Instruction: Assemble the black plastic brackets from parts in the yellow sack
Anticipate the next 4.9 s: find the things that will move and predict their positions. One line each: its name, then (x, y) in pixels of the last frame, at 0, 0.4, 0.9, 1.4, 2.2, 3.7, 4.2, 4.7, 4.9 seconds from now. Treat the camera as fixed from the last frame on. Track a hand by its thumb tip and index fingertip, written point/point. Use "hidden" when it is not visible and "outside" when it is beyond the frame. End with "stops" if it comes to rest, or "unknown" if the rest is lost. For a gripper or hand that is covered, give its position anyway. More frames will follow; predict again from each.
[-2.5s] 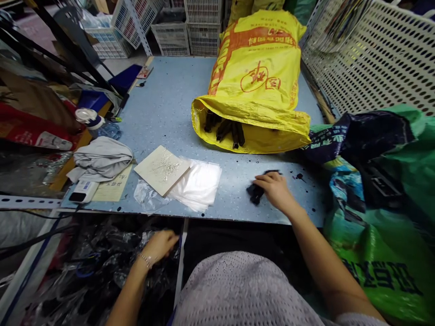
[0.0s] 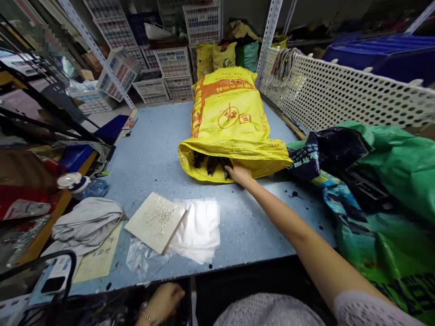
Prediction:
black plastic bracket: (228, 168) (224, 216) (235, 224) (234, 231) (254, 230) (261, 229) stops
black plastic bracket: hidden hidden hidden hidden (212, 164) (256, 225) (214, 202) (242, 218) (248, 221)
right hand: (228, 166)/(232, 165) (233, 214)/(232, 222) (233, 199)/(238, 210) (242, 205)/(244, 222) (204, 169)/(205, 165) (233, 222)/(239, 231) (227, 223)/(235, 234) unknown

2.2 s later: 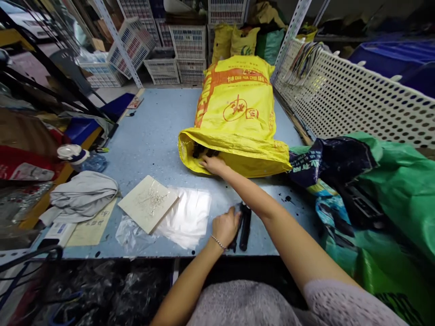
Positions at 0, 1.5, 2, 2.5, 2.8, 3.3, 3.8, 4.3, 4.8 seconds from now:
black plastic bracket: (207, 156) (237, 222) (200, 193) (228, 213) (231, 216) stops
black plastic bracket: hidden hidden hidden hidden (213, 173) (211, 203) (212, 205) (212, 206) (231, 218)
left hand: (237, 212)/(234, 208) (227, 220)/(230, 205) (200, 190)/(201, 181) (230, 205)/(223, 192) (210, 184)/(208, 177) (208, 201)/(217, 185) (215, 198)/(209, 182) (216, 199)/(206, 188) (209, 199)/(204, 190)
right hand: (202, 160)/(204, 157) (220, 215)/(224, 225) (214, 215)/(220, 226) unknown

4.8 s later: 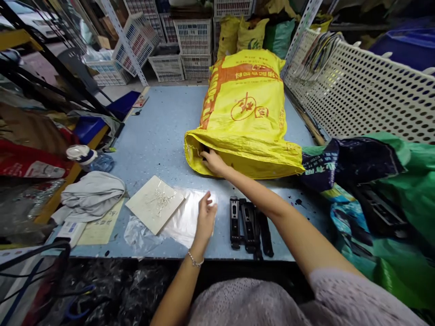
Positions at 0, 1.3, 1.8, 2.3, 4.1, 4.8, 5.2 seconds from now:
black plastic bracket: (205, 150) hidden (244, 238) stops
black plastic bracket: hidden hidden hidden (230, 168) (239, 233) (228, 226) (222, 234)
right hand: (203, 164)/(199, 157) (234, 217)/(237, 227) unknown

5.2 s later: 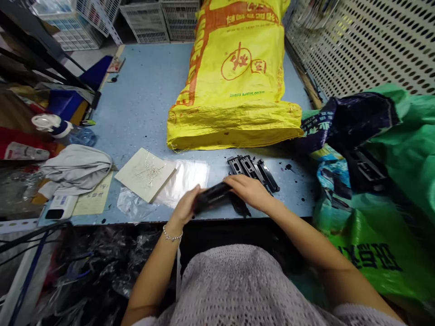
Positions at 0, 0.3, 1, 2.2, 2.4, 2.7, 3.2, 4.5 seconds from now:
black plastic bracket: (237, 170) (237, 170) (237, 170) (237, 170) (237, 170) (237, 170) (187, 179) hidden
black plastic bracket: (239, 204) (239, 204) (239, 204) (239, 204) (239, 204) (239, 204) (239, 204) (225, 186)
black plastic bracket: (212, 197) (223, 170) (195, 192) hidden hidden hidden hidden hidden
left hand: (207, 189)/(214, 197) (194, 184)/(192, 187) (179, 194)/(182, 175) (94, 241)/(89, 243) unknown
right hand: (231, 191)/(222, 184) (227, 180)/(221, 182) (201, 198)/(199, 203) (200, 224)/(194, 221) (235, 200)/(222, 195) (227, 186)/(218, 189) (198, 184)/(195, 185) (231, 175)/(223, 174)

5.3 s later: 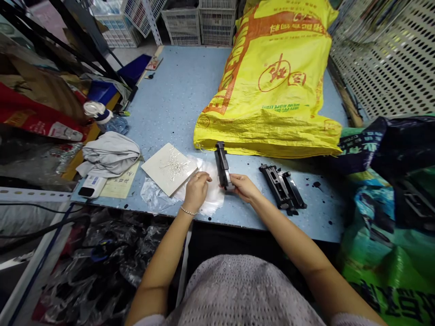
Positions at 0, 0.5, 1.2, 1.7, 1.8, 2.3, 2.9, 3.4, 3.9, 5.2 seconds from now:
black plastic bracket: (276, 187) (276, 187) (276, 187) (276, 187) (276, 187) (273, 189) (268, 169) (223, 173) (231, 189) hidden
black plastic bracket: (223, 168) (240, 177) (220, 193) (213, 184) (206, 213) hidden hidden hidden hidden hidden
clear plastic bag: (208, 187) (209, 187) (207, 188) (211, 181) (203, 200) hidden hidden hidden hidden hidden
left hand: (206, 181)/(212, 180) (216, 182)/(217, 183) (198, 182)/(204, 166) (220, 218)/(229, 201) (208, 242)/(216, 222) (133, 228)/(126, 231) (219, 179)/(217, 181) (206, 178)/(205, 176) (202, 184)/(209, 172) unknown
right hand: (227, 178)/(224, 181) (241, 188)/(238, 190) (230, 199)/(227, 203) (221, 202)/(220, 205) (226, 219)/(220, 216) (274, 177)/(259, 175) (266, 178)/(259, 171) (222, 183)/(212, 178) (236, 198)/(227, 192) (296, 200)/(301, 199)

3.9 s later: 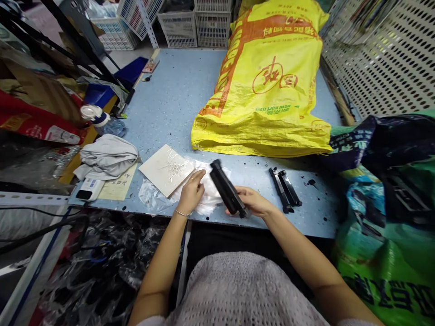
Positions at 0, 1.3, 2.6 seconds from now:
black plastic bracket: (285, 189) (285, 190) (223, 196)
right hand: (232, 197)/(224, 191) (292, 198)/(297, 197) (230, 205)/(229, 207)

